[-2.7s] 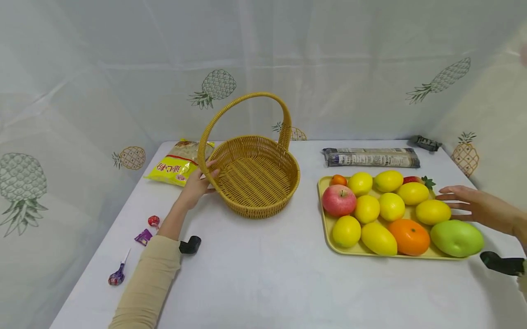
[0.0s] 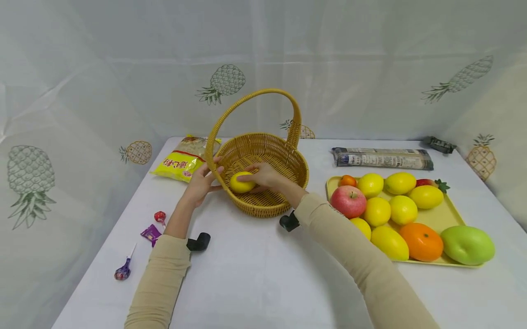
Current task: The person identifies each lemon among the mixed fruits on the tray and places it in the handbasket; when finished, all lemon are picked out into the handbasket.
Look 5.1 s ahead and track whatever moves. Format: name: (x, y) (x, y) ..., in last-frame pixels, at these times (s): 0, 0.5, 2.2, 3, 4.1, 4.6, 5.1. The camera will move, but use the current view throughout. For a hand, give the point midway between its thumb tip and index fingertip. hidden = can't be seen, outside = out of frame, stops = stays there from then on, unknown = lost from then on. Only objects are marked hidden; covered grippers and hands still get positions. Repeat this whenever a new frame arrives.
yellow lemon: (426, 196) (426, 196) (426, 196) (425, 202) (321, 168) (264, 186) (243, 191)
right hand: (240, 175) (248, 172) (440, 179) (426, 198) (323, 162) (262, 180) (244, 186)

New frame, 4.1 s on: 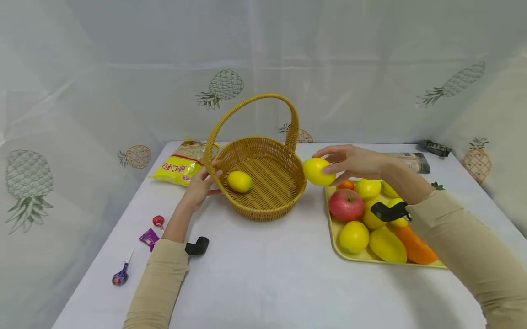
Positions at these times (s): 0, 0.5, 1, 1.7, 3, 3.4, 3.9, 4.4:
yellow lemon: (319, 171) (262, 189) (242, 194) (242, 189) stops
yellow lemon: (390, 189) (390, 189) (390, 189) (390, 189) (390, 189) (399, 189) (392, 155) (323, 161)
right hand: (321, 165) (260, 183) (243, 190) (312, 145) (395, 180) (394, 184) (392, 150) (323, 154)

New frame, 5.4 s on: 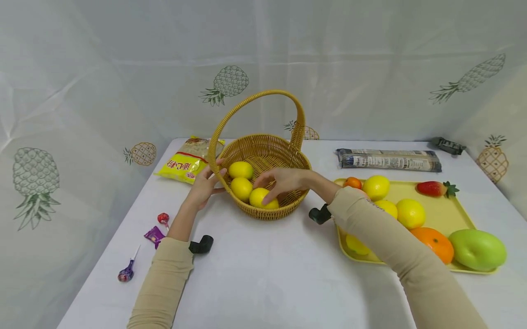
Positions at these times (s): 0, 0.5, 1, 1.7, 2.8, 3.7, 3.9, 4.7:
yellow lemon: (376, 187) (376, 187) (376, 187) (376, 187) (367, 161) (276, 175) (269, 177) (262, 180)
right hand: (258, 198) (269, 183) (337, 150) (376, 174) (372, 155) (274, 167) (266, 171) (282, 164)

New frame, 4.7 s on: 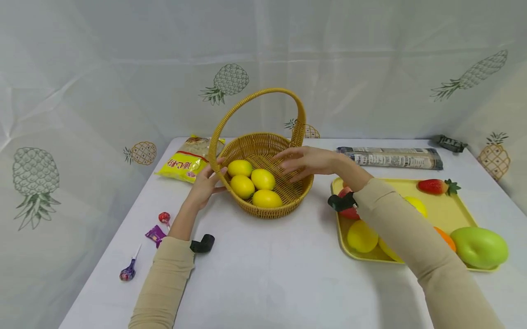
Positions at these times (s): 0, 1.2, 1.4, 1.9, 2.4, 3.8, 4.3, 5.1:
yellow lemon: (417, 207) (417, 207) (417, 207) (417, 213) (411, 177) (281, 189) stops
right hand: (283, 162) (408, 190) (412, 199) (416, 209) (414, 172) (277, 186) (286, 169) (375, 171)

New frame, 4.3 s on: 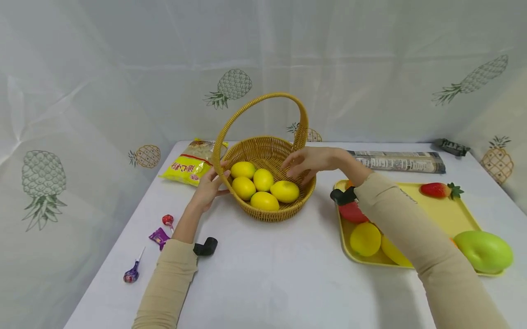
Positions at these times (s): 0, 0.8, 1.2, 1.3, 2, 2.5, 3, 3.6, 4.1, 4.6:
yellow lemon: (388, 216) (388, 216) (388, 216) (388, 216) (390, 217) (385, 168) (317, 156) (280, 167) (284, 172) (286, 172)
right hand: (288, 172) (377, 174) (387, 195) (388, 200) (391, 216) (389, 164) (318, 151) (279, 162) (286, 166) (309, 158)

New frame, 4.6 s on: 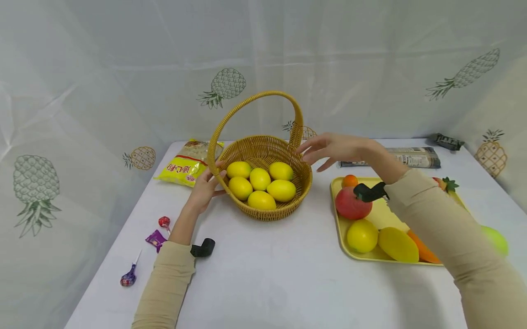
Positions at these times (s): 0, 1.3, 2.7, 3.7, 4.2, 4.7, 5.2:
yellow lemon: (399, 245) (399, 244) (391, 233) (342, 169) (279, 152) (264, 154) (256, 159)
right hand: (304, 157) (389, 235) (385, 230) (344, 162) (280, 143) (265, 146) (266, 150)

